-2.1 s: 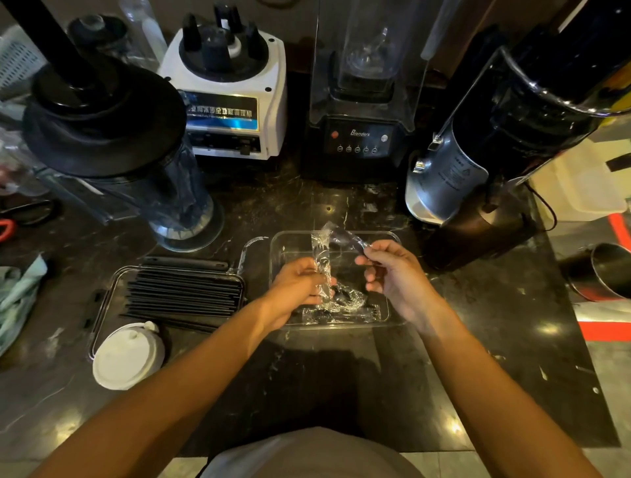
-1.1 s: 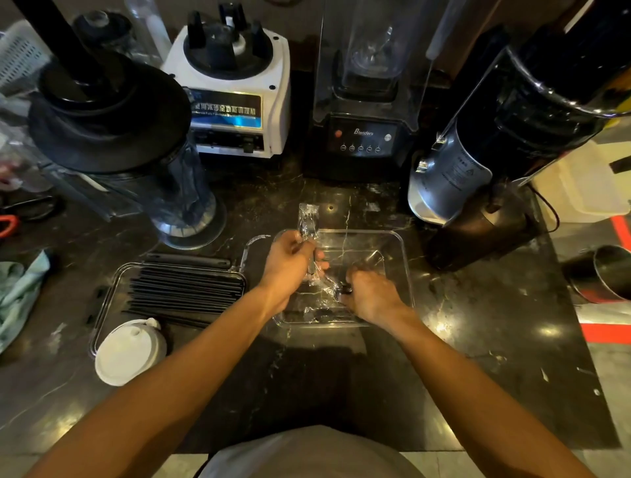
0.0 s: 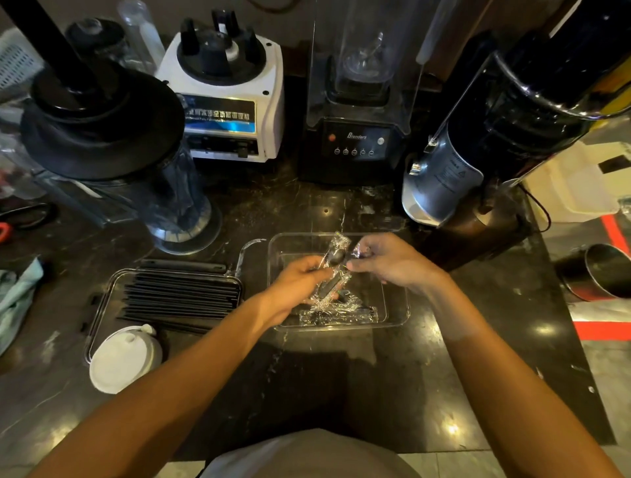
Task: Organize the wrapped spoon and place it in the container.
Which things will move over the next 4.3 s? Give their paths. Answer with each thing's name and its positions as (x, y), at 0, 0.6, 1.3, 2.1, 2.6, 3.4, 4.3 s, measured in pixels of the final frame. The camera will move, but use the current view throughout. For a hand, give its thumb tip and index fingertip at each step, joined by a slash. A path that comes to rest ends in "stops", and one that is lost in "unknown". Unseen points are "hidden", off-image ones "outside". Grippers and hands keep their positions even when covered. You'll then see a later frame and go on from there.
bunch of plastic-wrapped black spoons: (326, 268) (309, 255) (302, 251) (329, 269) (316, 248) (305, 251) (320, 263)
plastic-wrapped black spoon: (350, 299) (336, 291) (339, 269) (344, 263) hidden hidden hidden
pair of plastic-wrapped black spoons: (338, 315) (338, 315) (338, 315) (338, 315) (334, 315) (353, 281) (360, 270)
left hand: (333, 269)/(336, 264) (307, 258)/(314, 254) (306, 258)/(312, 255) (330, 271)/(339, 264) (329, 256)/(321, 251) (314, 258)/(310, 250) (334, 271)/(334, 261)
right hand: (347, 266)/(354, 262) (340, 301)/(345, 298) (360, 271)/(353, 270) (354, 260)/(353, 262) (344, 311)/(349, 298) (348, 286)/(349, 280) (360, 265)/(355, 260)

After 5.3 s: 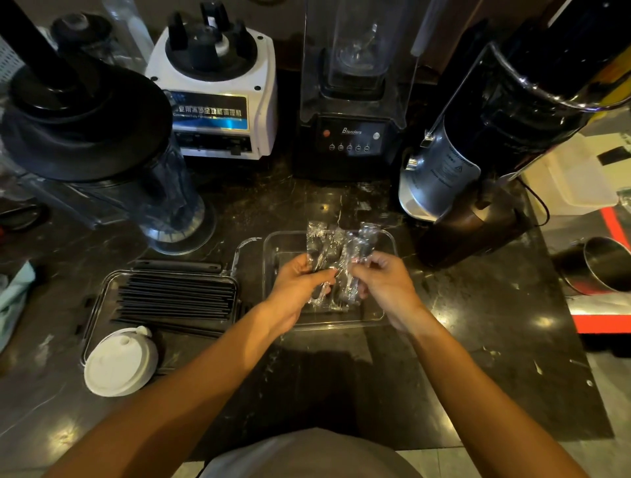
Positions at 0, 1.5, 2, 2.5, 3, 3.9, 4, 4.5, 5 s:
bunch of plastic-wrapped black spoons: (322, 262) (311, 242) (339, 255) (348, 267) (352, 275) (357, 278) (356, 281) (359, 271) (351, 263)
left hand: (334, 275)/(332, 262) (323, 245)/(325, 242) (336, 238)/(339, 241) (344, 267)/(351, 270) (345, 276)/(352, 272) (353, 310)/(340, 259) (348, 316)/(338, 262) (338, 278)/(346, 245) (330, 275)/(336, 250)
right hand: (348, 265)/(351, 269) (370, 252)/(353, 258) (354, 257)/(347, 265) (353, 266)/(348, 272) (352, 280)/(344, 279) (381, 278)/(379, 270) (391, 267)/(388, 258) (358, 301)/(357, 304) (354, 293)/(357, 284)

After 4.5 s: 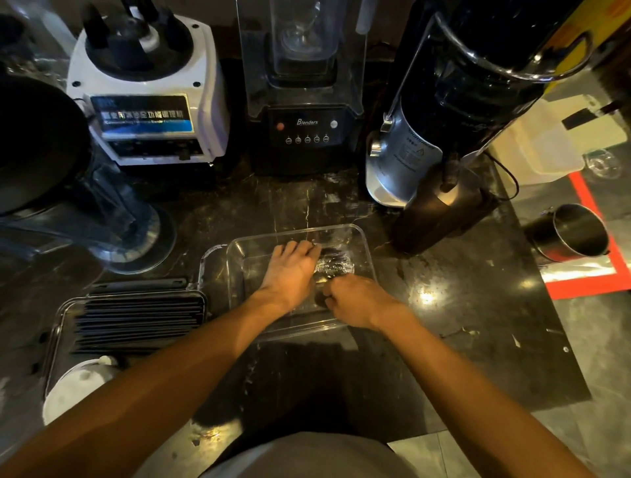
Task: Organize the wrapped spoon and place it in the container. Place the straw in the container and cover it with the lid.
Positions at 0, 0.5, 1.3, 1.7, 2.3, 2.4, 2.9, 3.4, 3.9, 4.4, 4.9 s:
bunch of plastic-wrapped black spoons: (330, 268) (323, 261) (317, 262) (302, 282) stops
bundle of black straws: (139, 323) (139, 323) (139, 323) (139, 323) (155, 316) (165, 315) (173, 311) (171, 309) (172, 308) (157, 304) (226, 264)
left hand: (311, 278)/(316, 243) (302, 275)/(306, 249) (305, 276)/(309, 259) (189, 256)/(193, 243) (115, 367)/(102, 308) (130, 366)/(122, 302) (140, 361)/(146, 294) (137, 344)/(146, 305) (143, 330)/(146, 307) (134, 322)/(134, 303) (192, 283)/(198, 267)
right hand: (332, 300)/(332, 302) (327, 292)/(331, 281) (326, 292)/(331, 293) (249, 256)/(250, 254) (146, 369)/(148, 293) (151, 371)/(155, 292) (162, 351)/(165, 297) (167, 343)/(167, 307) (176, 321)/(171, 309) (160, 317)/(156, 294) (248, 279)/(239, 267)

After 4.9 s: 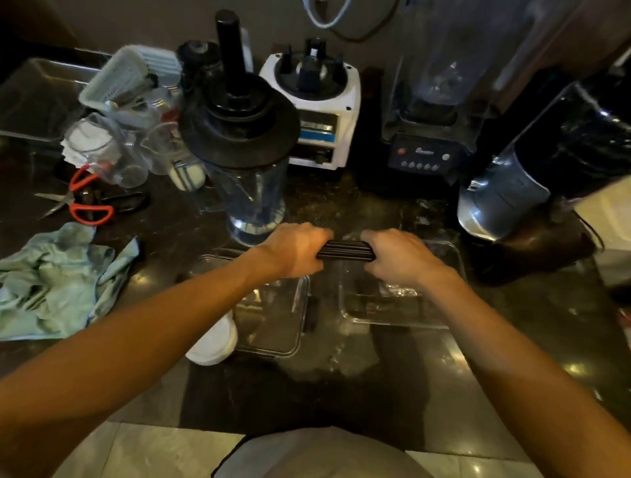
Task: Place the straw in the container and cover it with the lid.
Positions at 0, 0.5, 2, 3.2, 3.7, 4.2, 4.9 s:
bundle of black straws: (345, 250) (394, 271) (405, 305) (400, 306) stops
stack of white cup lids: (213, 341) (213, 341) (213, 341) (210, 337) (201, 335) (311, 246) (392, 260)
left hand: (323, 257)/(327, 247) (379, 283)/(381, 270) (396, 304)/(399, 285) (202, 339)/(189, 336) (191, 328)/(188, 333) (300, 242)/(297, 245) (387, 262)/(377, 257)
right hand: (368, 264)/(363, 253) (421, 287)/(412, 276) (432, 297)/(426, 292) (218, 322)/(235, 307) (214, 325)/(224, 318) (326, 238)/(333, 238) (406, 261)/(406, 260)

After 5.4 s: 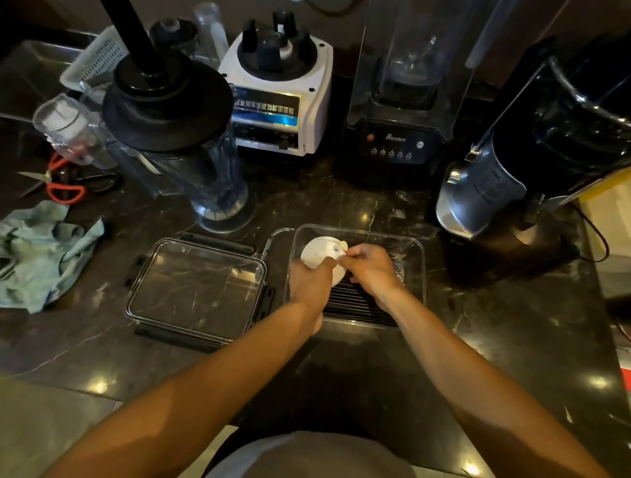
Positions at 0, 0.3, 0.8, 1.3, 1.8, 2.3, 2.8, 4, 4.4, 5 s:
clear container lid with black latches: (197, 291) (197, 291) (197, 291) (197, 291) (197, 292) (191, 291) (159, 266) (372, 247) (369, 273) (360, 274)
left hand: (333, 258)/(312, 256) (325, 250)/(310, 256) (296, 232)/(293, 226) (186, 274)/(169, 251) (150, 275)/(123, 269) (119, 274)/(126, 279) (65, 261)/(87, 259) (291, 232)/(279, 256) (300, 255)/(299, 271) (285, 256)/(287, 267)
right hand: (338, 257)/(340, 255) (337, 259)/(334, 262) (331, 238)/(332, 232) (212, 299)/(216, 259) (211, 325)/(213, 282) (213, 321)/(212, 282) (255, 283)/(215, 260) (458, 252)/(443, 273) (443, 271)/(439, 285) (433, 272)/(428, 277)

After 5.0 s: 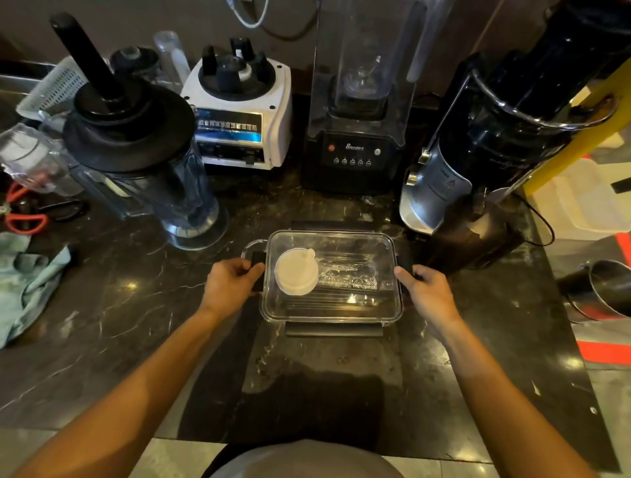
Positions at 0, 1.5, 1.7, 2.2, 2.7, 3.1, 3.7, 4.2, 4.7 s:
bunch of plastic-wrapped black spoons: (348, 276) (348, 276) (348, 276) (348, 276) (348, 276) (348, 276) (345, 277) (368, 224) (441, 105)
bundle of black straws: (337, 302) (337, 302) (337, 302) (337, 302) (337, 302) (337, 302) (329, 303) (349, 248) (390, 162)
stack of white cup lids: (297, 271) (297, 271) (297, 271) (297, 271) (297, 271) (297, 271) (294, 269) (302, 213) (317, 83)
clear container lid with black latches: (332, 276) (328, 278) (327, 279) (329, 280) (328, 279) (328, 278) (324, 276) (344, 215) (422, 13)
clear rectangular plastic container: (332, 281) (332, 281) (332, 281) (332, 281) (332, 281) (328, 281) (326, 280) (344, 226) (399, 97)
left hand: (259, 266)/(261, 276) (278, 270)/(272, 252) (318, 264)/(315, 235) (344, 264)/(332, 226) (345, 263)/(334, 226) (313, 283)/(293, 238) (279, 306)/(276, 293) (276, 245)/(277, 227) (255, 77)/(273, 73)
right hand: (399, 267)/(396, 273) (384, 276)/(391, 280) (349, 315)/(391, 276) (346, 339)/(392, 280) (345, 332)/(387, 284) (373, 310)/(398, 291) (377, 309)/(375, 299) (413, 254)/(410, 240) (584, 89)/(535, 121)

